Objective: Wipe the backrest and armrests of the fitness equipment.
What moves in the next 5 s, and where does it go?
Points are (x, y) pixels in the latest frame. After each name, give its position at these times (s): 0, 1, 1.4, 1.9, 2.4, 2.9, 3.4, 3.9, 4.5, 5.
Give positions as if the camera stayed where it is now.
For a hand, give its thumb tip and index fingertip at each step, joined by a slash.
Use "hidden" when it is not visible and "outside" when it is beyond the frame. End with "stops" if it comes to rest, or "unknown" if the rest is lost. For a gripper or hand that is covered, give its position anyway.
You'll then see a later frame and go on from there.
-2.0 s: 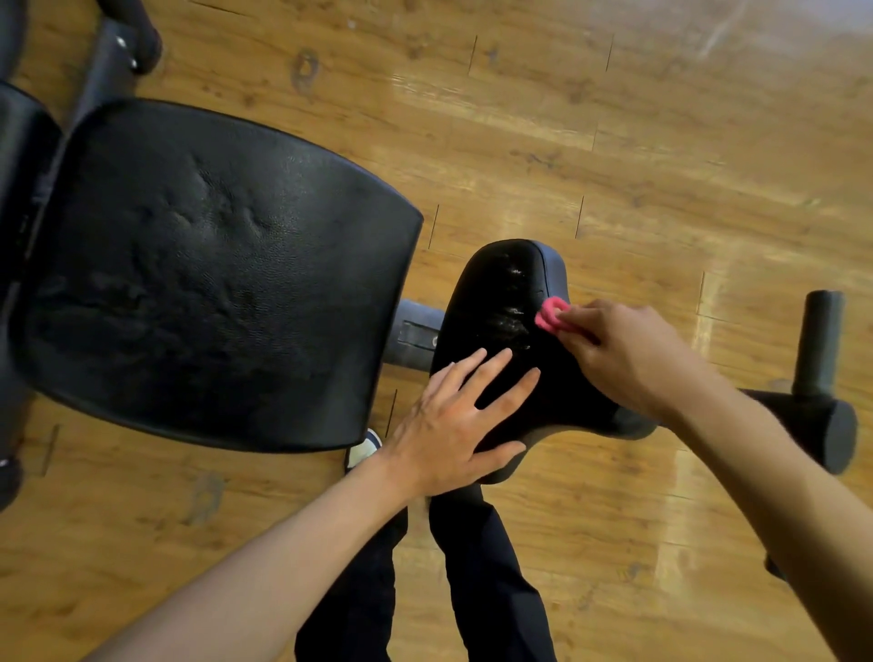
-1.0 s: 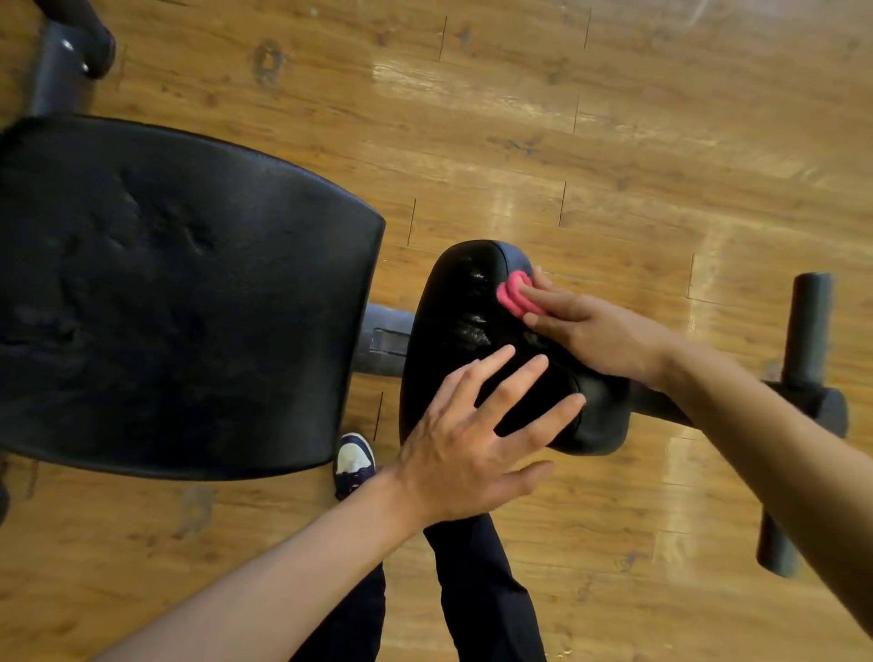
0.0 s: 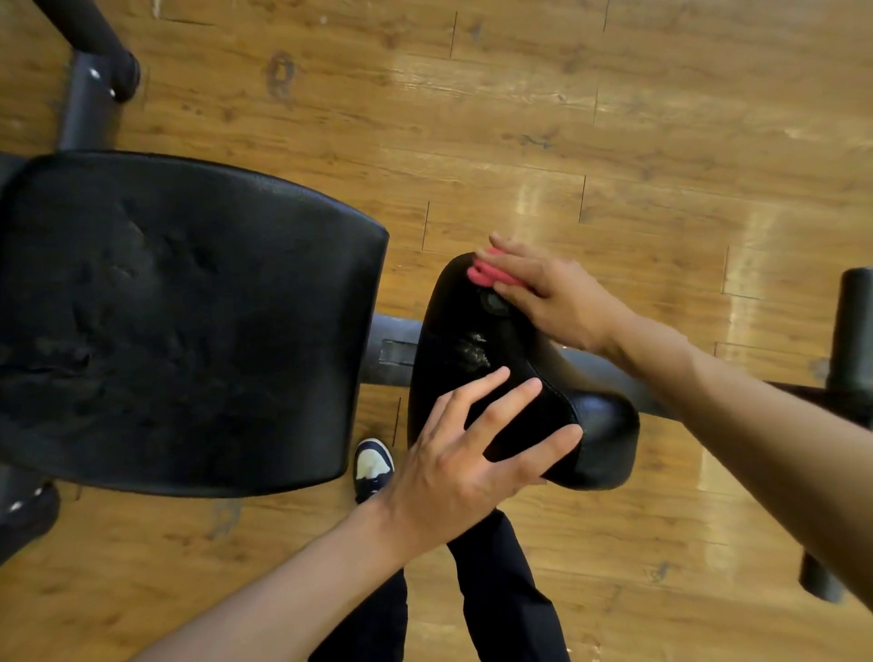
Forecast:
pink cleaning cloth: (490, 270) (498, 267) (474, 265) (465, 276) (449, 274) (445, 280) (439, 296) (435, 298) (425, 303) (433, 316)
left hand: (542, 452)/(564, 412) (530, 438)/(564, 413) (550, 461)/(563, 414) (551, 455)/(564, 408) (545, 451)/(562, 408) (547, 448)/(561, 402) (538, 448)/(561, 403) (533, 447)/(557, 406) (527, 452)/(556, 409) (521, 460)/(558, 411)
right hand: (498, 284)/(480, 252) (500, 297)/(484, 254) (478, 284)/(459, 268) (472, 287)/(460, 280) (458, 271)/(441, 271) (450, 273)/(439, 277) (442, 291)/(437, 292) (438, 293)/(426, 292) (426, 299)/(415, 305) (440, 313)/(428, 321)

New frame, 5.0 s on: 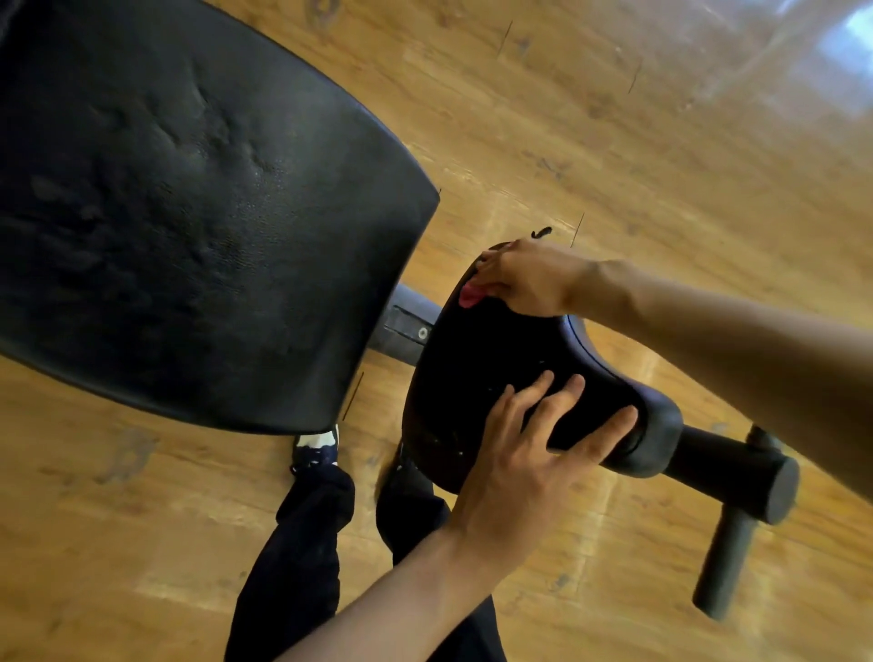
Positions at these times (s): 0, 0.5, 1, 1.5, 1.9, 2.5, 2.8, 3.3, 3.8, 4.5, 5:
pink cleaning cloth: (475, 292) (471, 299) (492, 300) (511, 325) (486, 301) (506, 370) (495, 355) (497, 348) (521, 350) (512, 399) (546, 393)
left hand: (563, 442)/(614, 402) (564, 446)/(609, 403) (583, 463)/(597, 405) (370, 331)/(363, 281) (324, 320)/(329, 270) stops
right hand: (486, 291)/(465, 296) (482, 299)/(460, 305) (497, 306)/(466, 302) (509, 331)/(480, 328) (492, 309)/(462, 308) (518, 371)/(486, 374) (504, 361)/(473, 368) (486, 357)/(465, 358) (497, 393)/(486, 336) (525, 454)/(500, 398) (594, 447)/(554, 383)

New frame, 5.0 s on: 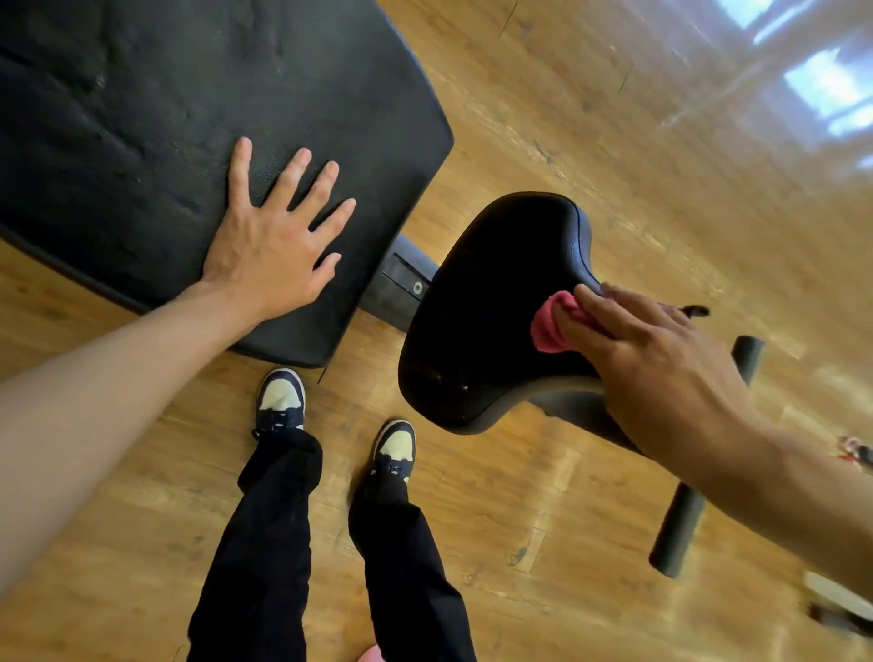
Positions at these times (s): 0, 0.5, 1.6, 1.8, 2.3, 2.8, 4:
pink cleaning cloth: (563, 322) (515, 300) (448, 254) (423, 313) (417, 353) (467, 322) (455, 264)
left hand: (335, 248)/(344, 188) (337, 247)/(347, 190) (337, 248)/(349, 190) (338, 248)/(350, 190) (338, 251)/(351, 190) (336, 253)/(347, 191) (345, 277)/(352, 198)
right hand: (608, 371)/(571, 314) (513, 328)/(494, 284) (440, 263)/(419, 271) (415, 336)/(393, 331) (411, 387)/(383, 344) (456, 359)/(445, 302) (430, 284)/(426, 266)

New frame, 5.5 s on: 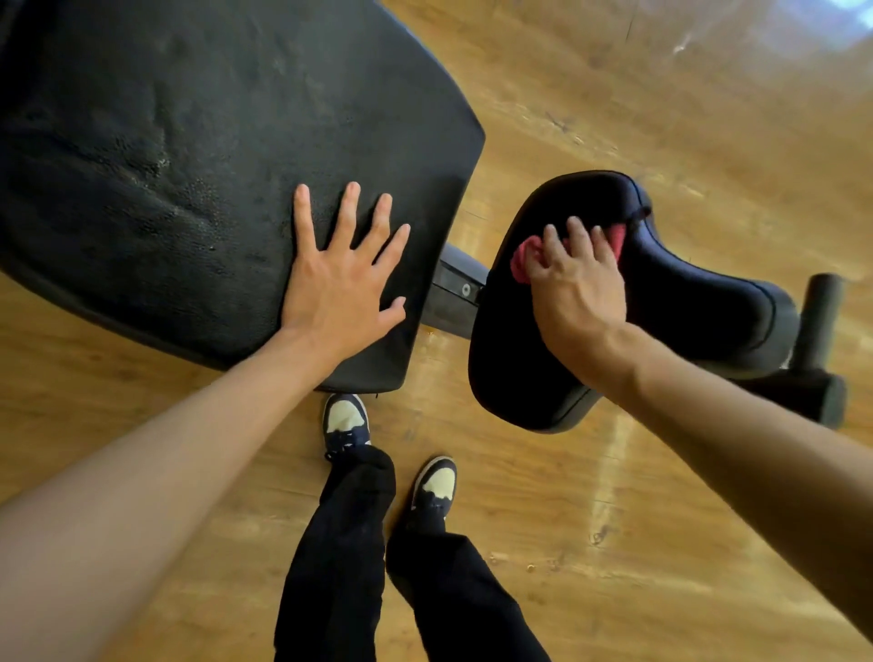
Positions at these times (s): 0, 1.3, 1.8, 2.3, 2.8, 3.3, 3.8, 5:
pink cleaning cloth: (559, 252) (506, 353) (548, 367) (614, 347) (541, 404) (556, 401) (535, 406) (572, 387)
left hand: (404, 293)/(402, 214) (418, 307)/(416, 223) (419, 308)/(416, 222) (409, 316)/(392, 246) (420, 327)/(408, 237) (419, 313)/(410, 252) (413, 374)/(385, 292) (391, 382)/(358, 312)
right hand: (538, 266)/(532, 233) (496, 390)/(474, 355) (550, 385)/(535, 345) (615, 370)/(628, 335) (546, 418)/(545, 392) (552, 417)/(553, 394) (546, 426)/(537, 394) (568, 409)/(565, 387)

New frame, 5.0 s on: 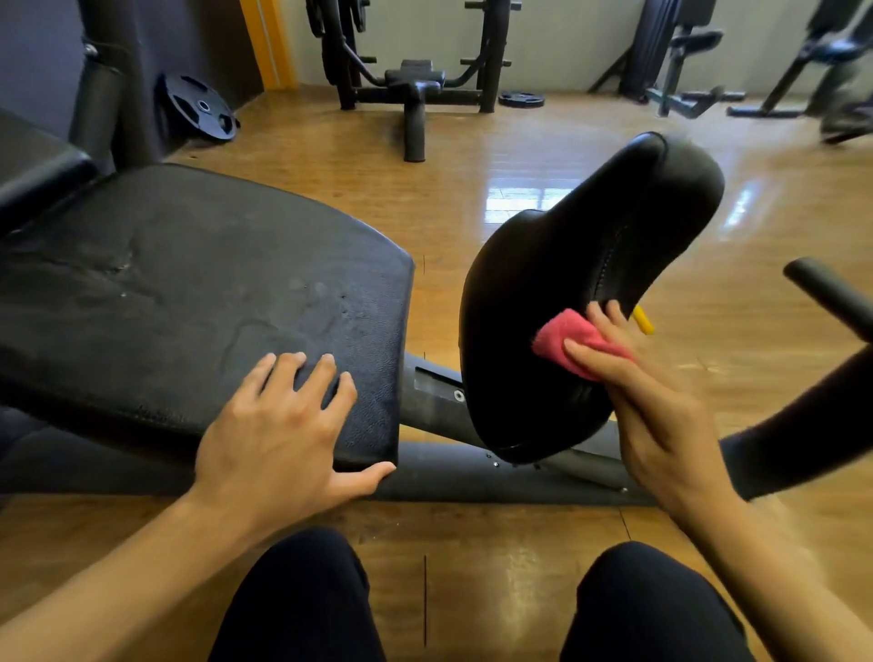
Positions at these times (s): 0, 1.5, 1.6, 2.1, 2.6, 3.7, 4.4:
pink cleaning cloth: (576, 343) (563, 262) (592, 340) (569, 380) (555, 373) (513, 306) hidden
left hand: (379, 461)/(322, 390) (380, 455)/(323, 387) (379, 456)/(324, 388) (376, 455)/(322, 388) (376, 457)/(320, 386) (368, 400)/(307, 375) unknown
right hand: (597, 379)/(568, 345) (583, 288)/(547, 248) (561, 354)/(518, 335) (523, 455)/(484, 442) (479, 440)/(446, 395) (401, 297)/(426, 321) unknown

